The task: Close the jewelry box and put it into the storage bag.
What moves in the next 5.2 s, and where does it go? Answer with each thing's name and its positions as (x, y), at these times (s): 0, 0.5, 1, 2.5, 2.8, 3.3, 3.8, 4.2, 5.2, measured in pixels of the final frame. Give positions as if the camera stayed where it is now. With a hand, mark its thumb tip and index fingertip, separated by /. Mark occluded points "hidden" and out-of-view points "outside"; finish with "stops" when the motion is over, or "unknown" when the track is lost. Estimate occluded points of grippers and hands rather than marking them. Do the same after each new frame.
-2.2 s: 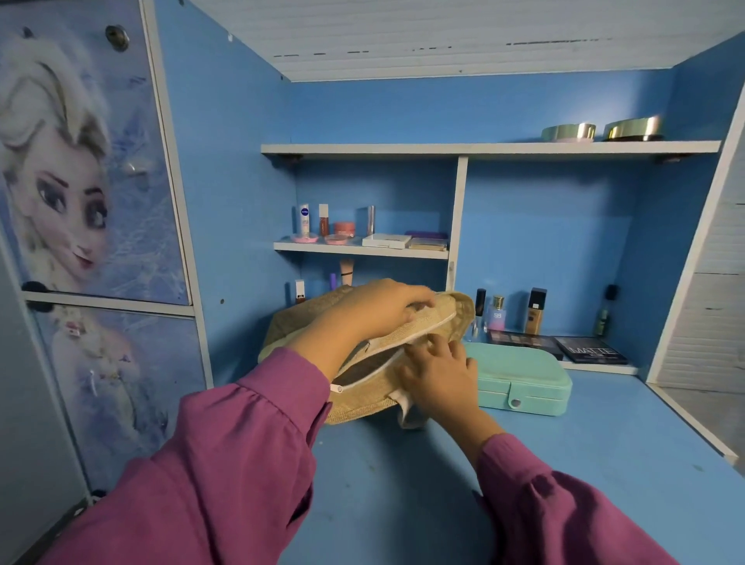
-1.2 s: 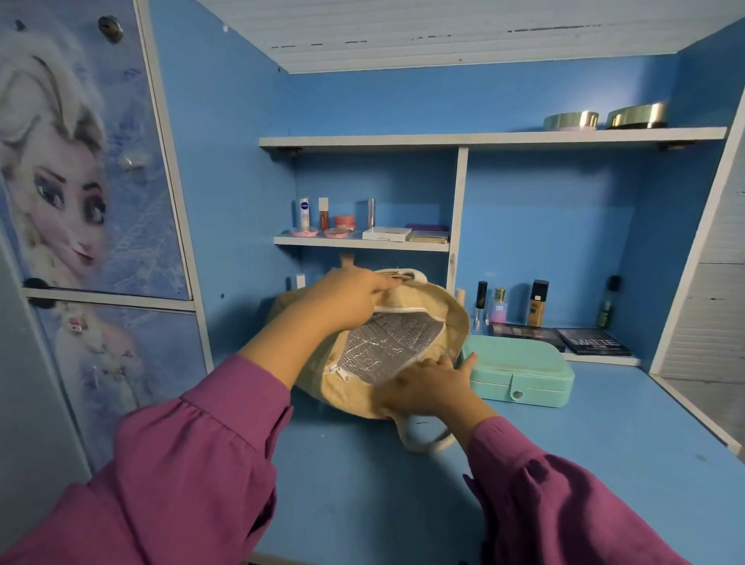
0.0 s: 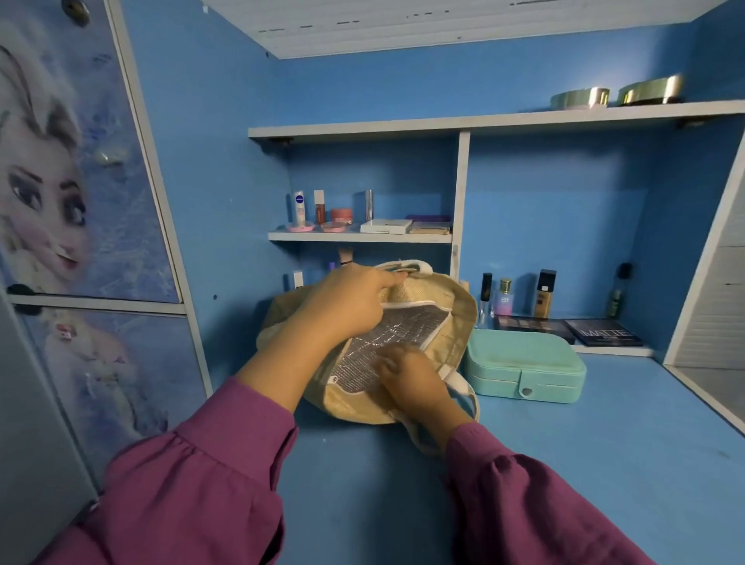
tan canvas zippered tote bag: (375, 344) (378, 346) (377, 343) (372, 333) (373, 323) (399, 336) (398, 335) (404, 334) (408, 345)
mint green jewelry box: (524, 365) (526, 363) (524, 358) (473, 327) (416, 350) (403, 339) (408, 338) (405, 338) (423, 346)
left hand: (362, 296)/(408, 265) (364, 302)/(414, 272) (365, 299)/(414, 269) (375, 320)/(395, 267) (376, 320)/(399, 268) (385, 309)/(423, 264) (379, 296)/(418, 256) (389, 299)/(431, 259) (405, 325)/(432, 279)
right hand: (371, 356)/(372, 354) (503, 365)/(568, 372) (494, 346)/(540, 340) (459, 323)/(494, 299) (393, 344)/(428, 315) (380, 325)/(412, 308) (373, 335)/(405, 319) (378, 331)/(409, 315) (340, 378)/(348, 385)

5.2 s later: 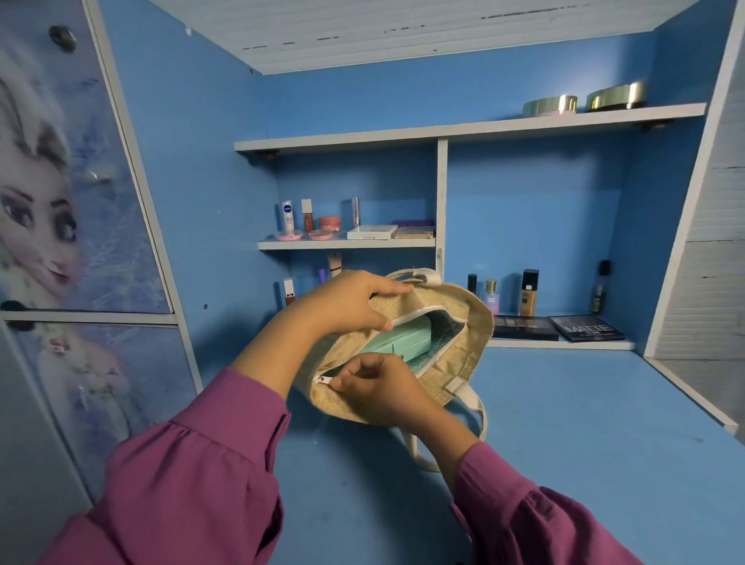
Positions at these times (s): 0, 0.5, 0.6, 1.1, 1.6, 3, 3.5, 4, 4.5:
left hand: (390, 327)/(415, 281) (337, 371)/(399, 301) (325, 365)/(397, 296) (318, 351)/(397, 285) (333, 358)/(397, 275) (283, 357)/(356, 337) (380, 348)/(398, 312) (330, 354)/(388, 322) (329, 357)/(386, 326)
right hand: (328, 381)/(337, 387) (342, 372)/(346, 379) (344, 370)/(347, 377) (348, 359)/(348, 370) (357, 351)/(358, 359) (384, 348)/(385, 357) (384, 352)/(383, 359) (419, 338)/(420, 343) (495, 327)/(496, 332)

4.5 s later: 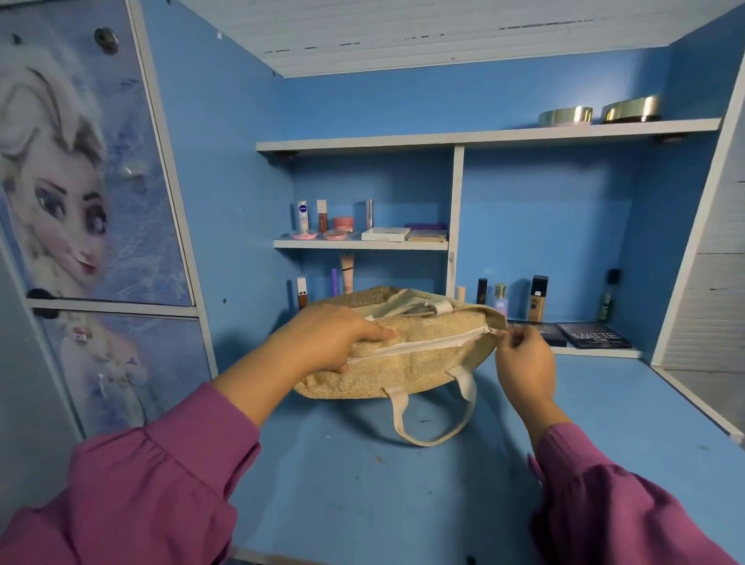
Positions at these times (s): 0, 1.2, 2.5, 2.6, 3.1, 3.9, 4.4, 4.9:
tan canvas zippered tote bag: (396, 344) (403, 379) (427, 337) (429, 337) (435, 312) (471, 321) (567, 317) (573, 332)
left hand: (345, 354)/(401, 325) (347, 313)/(349, 306) (385, 333)/(340, 296) (387, 335)/(343, 304) (384, 311)/(344, 297) (410, 331)/(372, 302) (504, 327)/(458, 299) (525, 342)/(459, 305)
right hand: (506, 331)/(506, 335) (496, 336)/(493, 344) (416, 237)/(420, 230) (455, 251)/(477, 225) (535, 268)/(526, 279) (568, 308)/(557, 322) (688, 299)/(671, 310) (690, 318)/(678, 327)

